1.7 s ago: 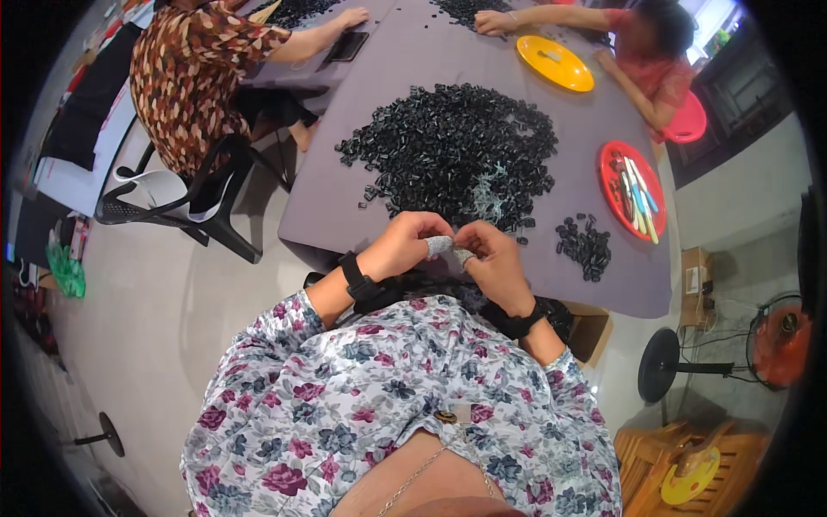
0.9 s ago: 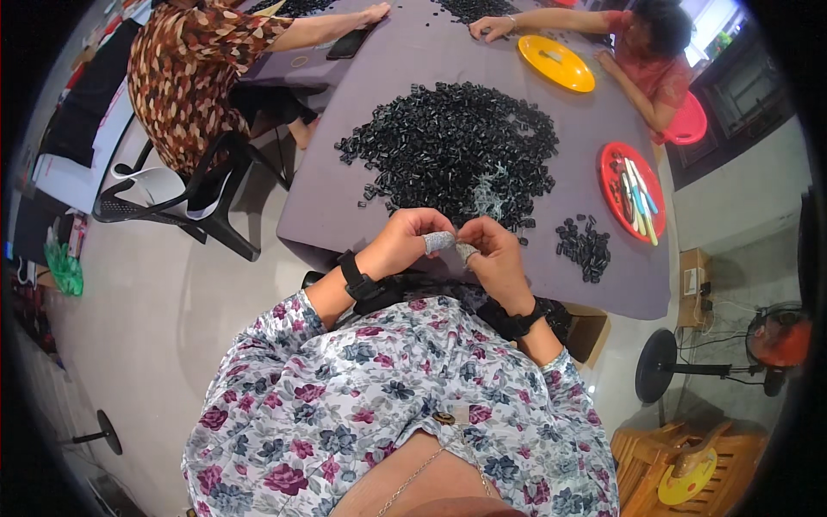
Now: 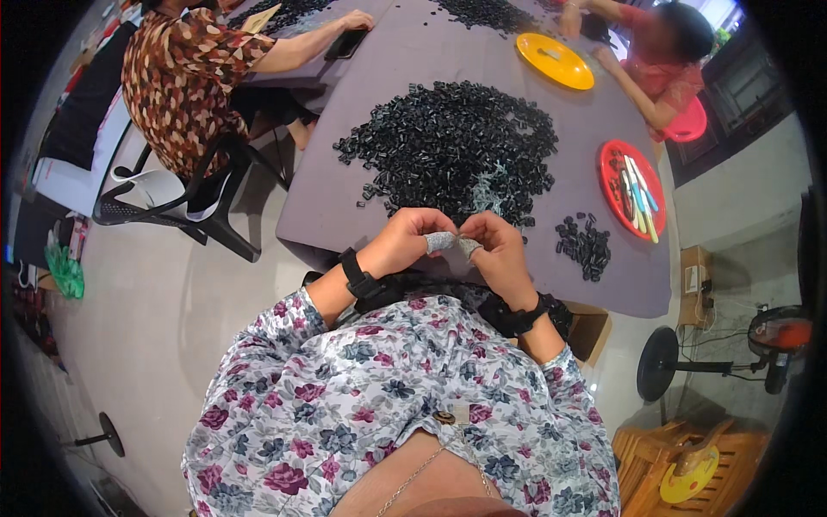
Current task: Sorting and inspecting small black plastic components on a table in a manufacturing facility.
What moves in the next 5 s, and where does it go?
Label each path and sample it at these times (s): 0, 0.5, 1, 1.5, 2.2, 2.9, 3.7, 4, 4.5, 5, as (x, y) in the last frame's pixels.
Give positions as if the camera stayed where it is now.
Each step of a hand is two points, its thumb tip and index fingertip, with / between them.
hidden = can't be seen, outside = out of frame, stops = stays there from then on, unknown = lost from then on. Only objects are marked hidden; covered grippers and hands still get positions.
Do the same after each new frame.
small black plastic buckle: (459, 237) (469, 231) (456, 241) (454, 248) (455, 252) (520, 237) (543, 235) (562, 229) hidden hidden
right hand: (466, 248)/(460, 231) (473, 237)/(475, 221) (466, 254)/(459, 232) (461, 257)/(456, 234) (463, 256)/(457, 235) (528, 246)/(527, 234) (542, 247)/(541, 229) (571, 250)/(570, 225) (529, 235)/(526, 209) (516, 240)/(509, 227)

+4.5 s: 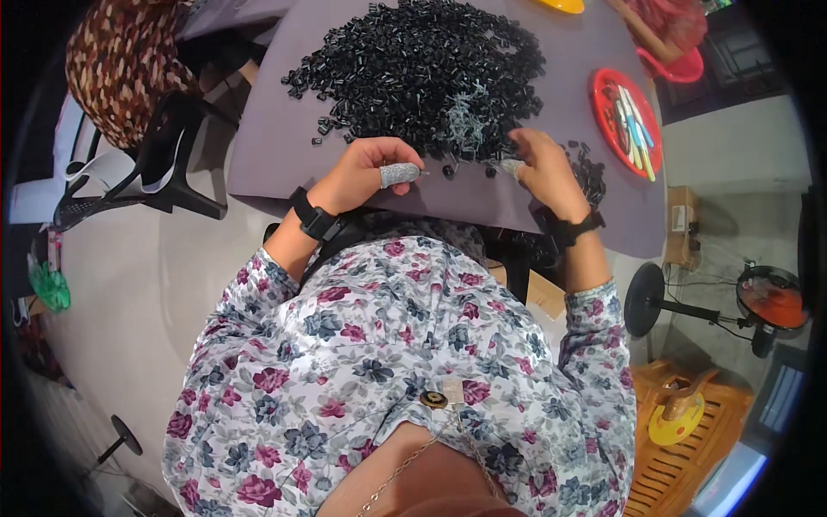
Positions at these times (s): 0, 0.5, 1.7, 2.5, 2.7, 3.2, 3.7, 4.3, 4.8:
small grey plastic pin: (425, 172) (425, 171) (419, 149) stops
left hand: (411, 168)/(419, 168) (410, 169)/(419, 167) (403, 147)/(412, 144) (408, 152)/(417, 150) stops
right hand: (515, 164)/(511, 134) (501, 169)/(493, 154) (425, 130)/(412, 114) (449, 139)/(436, 124) (454, 138)/(438, 120) (448, 128)/(433, 110) (449, 136)/(435, 122) (452, 134)/(444, 123) (454, 149)/(440, 134)

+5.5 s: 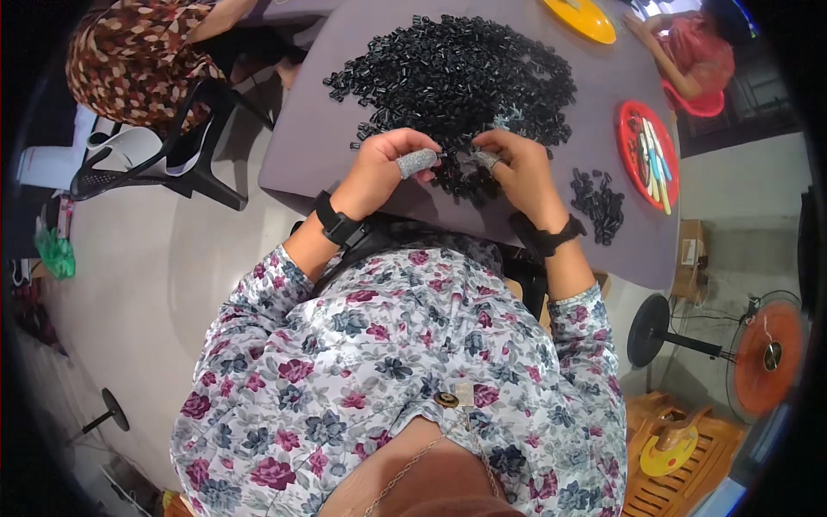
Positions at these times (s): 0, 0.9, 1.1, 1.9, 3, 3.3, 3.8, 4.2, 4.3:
small grey plastic pin: (439, 155) (463, 176) (462, 180) (428, 164) (428, 164) (429, 166) (456, 165) (458, 173) (458, 174)
left hand: (429, 157)/(437, 152) (451, 178)/(460, 170) (449, 179)/(459, 172) (413, 165)/(422, 158) (412, 165)/(423, 159) (414, 166)/(423, 159) (446, 170)/(454, 161) (450, 178)/(456, 172) (450, 178)/(456, 172)
right hand: (489, 162)/(481, 146) (486, 180)/(480, 170) (481, 183)/(474, 173) (463, 158)/(454, 143) (483, 175)/(478, 160) (478, 179)/(471, 164) (469, 170)/(465, 160) stops

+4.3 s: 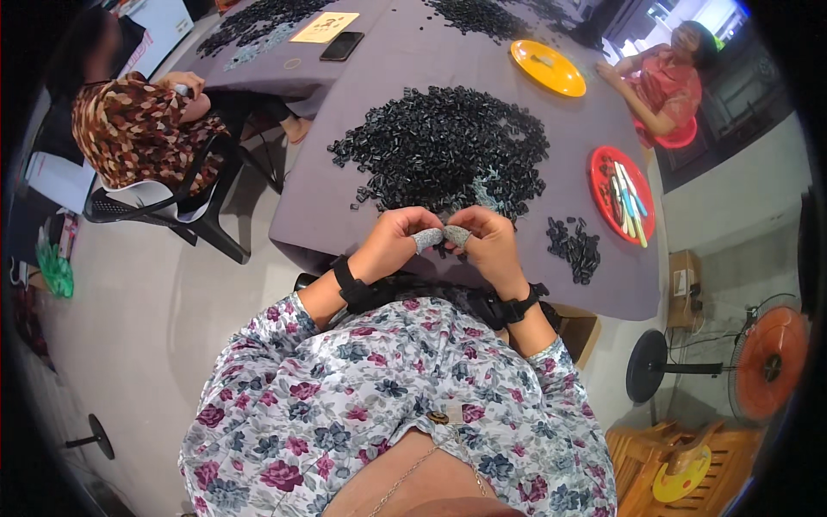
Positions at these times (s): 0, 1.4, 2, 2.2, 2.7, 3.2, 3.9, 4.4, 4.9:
left hand: (437, 235)/(442, 230) (434, 249)/(442, 230) (432, 251)/(444, 232) (429, 252)/(444, 231) (424, 252)/(445, 232) (429, 244)/(442, 227) (421, 253)/(437, 240) (402, 189)/(428, 166) (346, 209)/(358, 183)
right hand: (450, 230)/(447, 224) (437, 262)/(427, 246) (441, 265)/(434, 241) (437, 263)/(438, 246) (429, 266)/(441, 253) (452, 255)/(458, 243) (501, 276)/(500, 264) (478, 214)/(462, 182) (403, 258)/(382, 240)

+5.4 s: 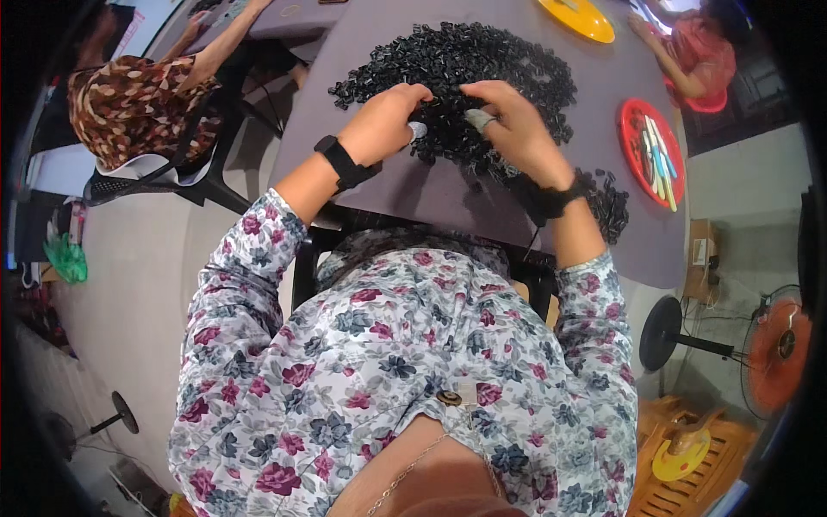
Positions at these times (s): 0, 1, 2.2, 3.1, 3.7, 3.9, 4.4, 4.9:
left hand: (403, 124)/(427, 100) (423, 176)/(446, 161) (416, 193)/(434, 183) (425, 184)/(436, 178) (424, 181)/(439, 174) (422, 178)/(440, 172) (425, 180)/(437, 173) (399, 157)/(422, 135)
right hand: (474, 117)/(467, 92) (500, 194)/(484, 176) (531, 196)/(519, 174) (505, 190)/(503, 173) (498, 185)/(492, 171) (485, 185)/(472, 171) (487, 191)/(482, 176) (483, 208)/(478, 195)

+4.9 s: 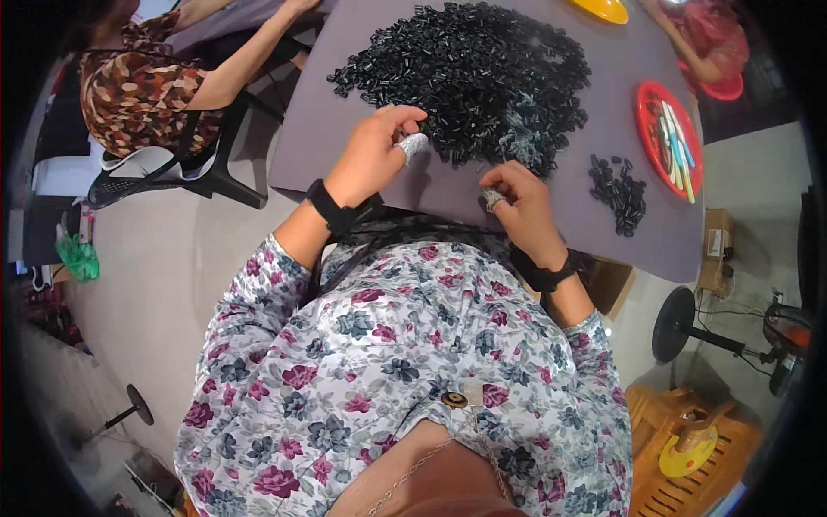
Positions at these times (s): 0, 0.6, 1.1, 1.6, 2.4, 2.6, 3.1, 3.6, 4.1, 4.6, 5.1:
left hand: (402, 145)/(426, 121) (436, 124)/(455, 110) (429, 136)/(450, 122) (414, 133)/(435, 117) (407, 151)/(432, 140) (380, 147)/(407, 131) (396, 164)/(421, 151) (400, 167)/(427, 155) (447, 178)/(456, 175) (449, 186)/(456, 182) (444, 175)/(456, 168)
right hand: (492, 196)/(487, 182) (491, 192)/(488, 176) (490, 191)/(486, 177) (491, 191)/(487, 178) (491, 191)/(486, 177) (490, 190)/(485, 176) (489, 191)/(486, 177) (489, 190)/(485, 177) (476, 191)/(468, 165) (471, 193)/(462, 167) (470, 176)/(464, 172)

